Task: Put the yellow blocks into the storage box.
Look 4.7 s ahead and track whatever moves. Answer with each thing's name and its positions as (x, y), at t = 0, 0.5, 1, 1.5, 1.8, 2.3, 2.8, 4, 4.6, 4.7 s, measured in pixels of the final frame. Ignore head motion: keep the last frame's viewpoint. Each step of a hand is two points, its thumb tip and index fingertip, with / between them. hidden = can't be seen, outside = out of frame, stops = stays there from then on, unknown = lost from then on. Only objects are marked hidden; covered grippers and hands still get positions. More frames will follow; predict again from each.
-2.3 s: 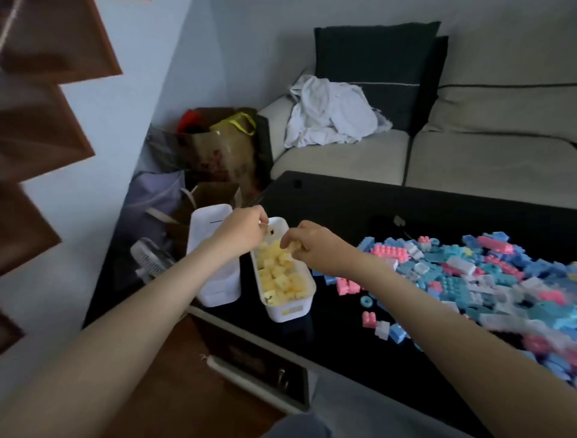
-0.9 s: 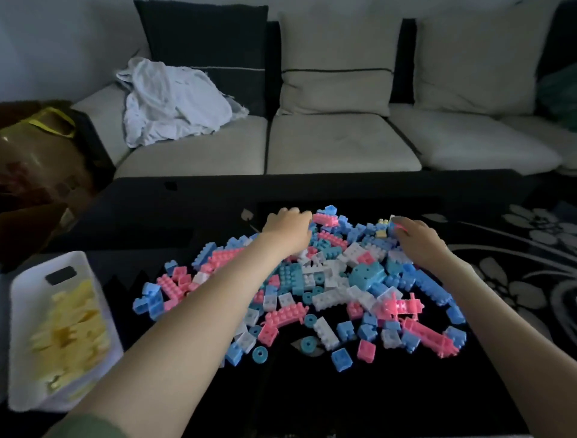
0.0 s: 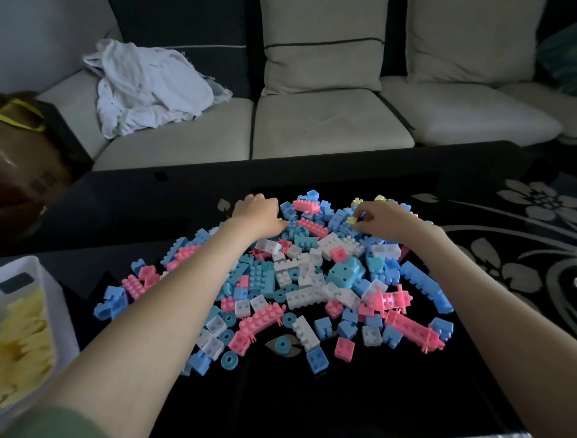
white storage box with yellow blocks: (32, 339) (32, 339) (32, 339) (32, 339) (32, 339) (32, 339) (32, 339) (39, 340) (39, 334) (41, 331)
handful of yellow blocks: (354, 217) (363, 202) (377, 193) (390, 186) (376, 189) (347, 196) (149, 258) hidden hidden hidden
left hand: (288, 220)/(274, 213) (277, 214)/(282, 200) (346, 187)/(352, 182) (358, 200)/(357, 202) (354, 201)/(351, 201) (327, 188)/(334, 200) (145, 230)/(163, 258) (35, 321)/(41, 292) (32, 324)/(51, 296) (30, 314)/(48, 294)
right hand: (351, 223)/(353, 216) (357, 205)/(352, 191) (405, 216)/(412, 221) (383, 186)/(376, 169) (383, 203)/(371, 195) (339, 194)/(333, 188) (137, 254)/(136, 241) (33, 340)/(21, 335) (6, 370)/(27, 388) (19, 359)/(36, 378)

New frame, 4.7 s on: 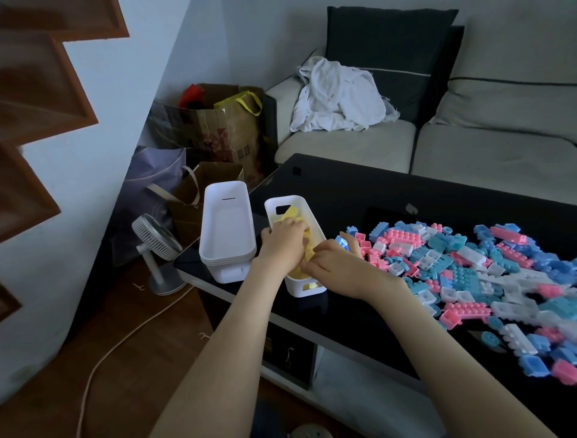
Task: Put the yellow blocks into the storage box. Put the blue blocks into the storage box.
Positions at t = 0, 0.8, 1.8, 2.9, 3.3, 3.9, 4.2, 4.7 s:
white storage box with yellow blocks: (298, 247) (293, 211) (279, 219) stops
white plastic storage box: (227, 224) (225, 218) (228, 215) (322, 166) (339, 178) (332, 189) (332, 199) (337, 214)
left hand: (302, 233)/(307, 225) (261, 248)/(247, 222) (252, 224)/(247, 220) (343, 212)/(333, 216) (356, 202)/(347, 208) (352, 207)/(342, 215) (349, 217)/(342, 220) (368, 242)/(355, 225)
right hand: (309, 256)/(300, 273) (294, 241)/(283, 224) (271, 239)/(267, 241) (331, 241)/(329, 238) (360, 258)/(346, 242) (358, 240)/(352, 223) (353, 243)/(348, 232) (396, 234)/(389, 226)

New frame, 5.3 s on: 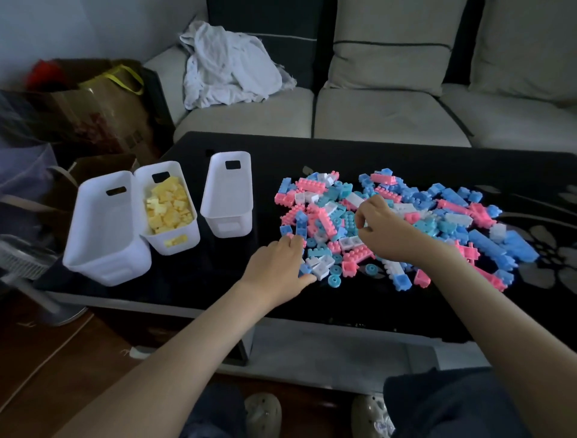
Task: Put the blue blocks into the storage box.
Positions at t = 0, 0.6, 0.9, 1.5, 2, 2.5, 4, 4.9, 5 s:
handful of small blue blocks: (305, 268) hidden hidden hidden hidden hidden hidden (268, 233) (261, 230)
handful of small blue blocks: (402, 282) (400, 279) (412, 261) (410, 259) (408, 257) hidden hidden (299, 215) (294, 222)
left hand: (317, 268)/(301, 234) (314, 255)/(312, 237) (329, 251)/(327, 233) (370, 259)/(363, 249) (366, 250)/(367, 246) (309, 239)/(312, 232) (305, 247)/(299, 233) (282, 226)/(277, 225) (270, 221)/(263, 218)
right hand: (361, 225)/(355, 226) (392, 291)/(405, 270) (402, 268)/(398, 263) (411, 249)/(396, 245) (392, 259)/(384, 253) (363, 225)/(362, 230) (296, 225)/(300, 238) (287, 214)/(289, 225) (280, 221)/(284, 229)

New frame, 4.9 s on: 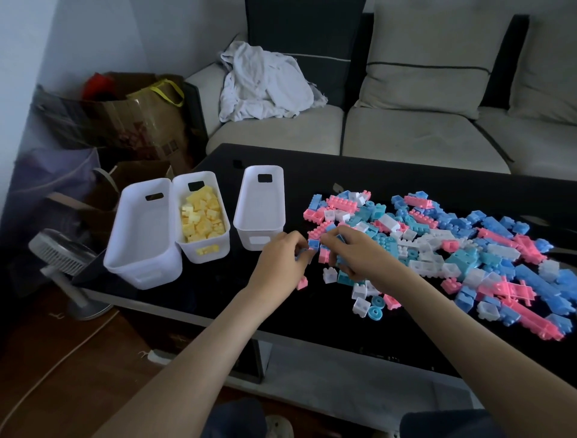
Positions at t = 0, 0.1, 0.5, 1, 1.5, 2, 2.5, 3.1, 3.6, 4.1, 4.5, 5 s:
white plastic storage box: (261, 206) (261, 206) (259, 204) (278, 236) (275, 233) (271, 245) (277, 242) stops
handful of small blue blocks: (298, 250) (291, 246) (263, 235) (273, 248) (262, 236) (267, 245) (267, 245) (267, 245) (267, 245) hidden hidden hidden
handful of small blue blocks: (337, 237) (331, 243) (300, 260) (315, 226) (278, 267) stops
long blue block: hidden hidden hidden hidden hidden hidden (313, 249) (318, 244) (316, 237) (306, 205) (278, 223) hidden
left hand: (313, 244)/(308, 243) (302, 238)/(295, 235) (265, 226)/(260, 222) (267, 231)/(270, 244) (258, 237)/(255, 206) (244, 245)/(234, 220) (252, 241)/(235, 225) (252, 231)/(239, 223) (253, 230)/(242, 213) (283, 227)/(274, 192) (276, 228)/(263, 219) (264, 235)/(261, 231)
right hand: (320, 232)/(320, 244) (312, 239)/(315, 248) (285, 267)/(288, 266) (304, 228)/(306, 233) (274, 211)/(278, 209) (287, 209)/(280, 195) (323, 245)/(317, 242) (316, 244)/(304, 237) (319, 240)/(319, 237) (316, 197)/(311, 199) (293, 205)/(291, 209) (338, 233)/(321, 230)

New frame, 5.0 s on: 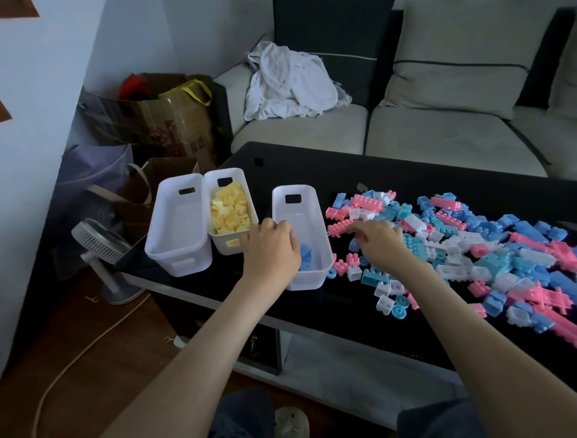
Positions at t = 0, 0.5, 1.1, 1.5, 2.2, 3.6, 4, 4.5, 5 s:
bunch of blue blocks: hidden hidden hidden (514, 310) (513, 302) (511, 297) (529, 281) (541, 292) (497, 288)
few small blue blocks: hidden hidden hidden hidden hidden hidden (428, 247) (476, 285) (480, 296)
left hand: (290, 230)/(287, 227) (287, 235)/(286, 219) (374, 239)/(390, 209) (404, 265)/(412, 257) (415, 250)/(415, 249) (402, 245)/(416, 234) (419, 246)/(425, 241) (491, 291)/(481, 282) (492, 295)/(475, 289)
right hand: (363, 231)/(346, 227) (355, 212)/(352, 215) (418, 248)/(405, 233) (563, 303)/(551, 290) (526, 308)/(512, 290) (509, 303)/(494, 284) (515, 282)/(522, 274) (531, 289)/(520, 287) (495, 292)/(485, 290)

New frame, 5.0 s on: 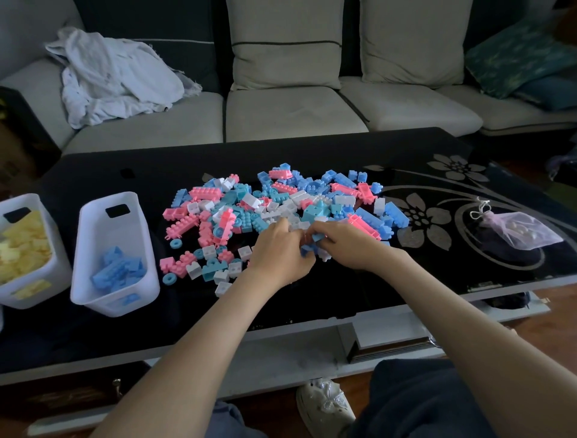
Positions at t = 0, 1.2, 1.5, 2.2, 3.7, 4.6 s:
bunch of blue blocks: (317, 238) (149, 220) (123, 247) hidden hidden hidden
few small blue blocks: (306, 249) (103, 245) (106, 265) hidden hidden hidden
small blue block: hidden (370, 253) (370, 253) (370, 253) (345, 229) hidden
left hand: (312, 246)/(303, 244) (102, 239)/(94, 232) (104, 262)/(99, 229) (149, 232)/(146, 192) (346, 231)/(335, 235) (284, 223)/(287, 231)
right hand: (316, 242)/(308, 243) (155, 218)/(135, 220) (123, 239)/(103, 222) (193, 229)/(169, 219) (388, 230)/(366, 210) (343, 200)/(339, 199)

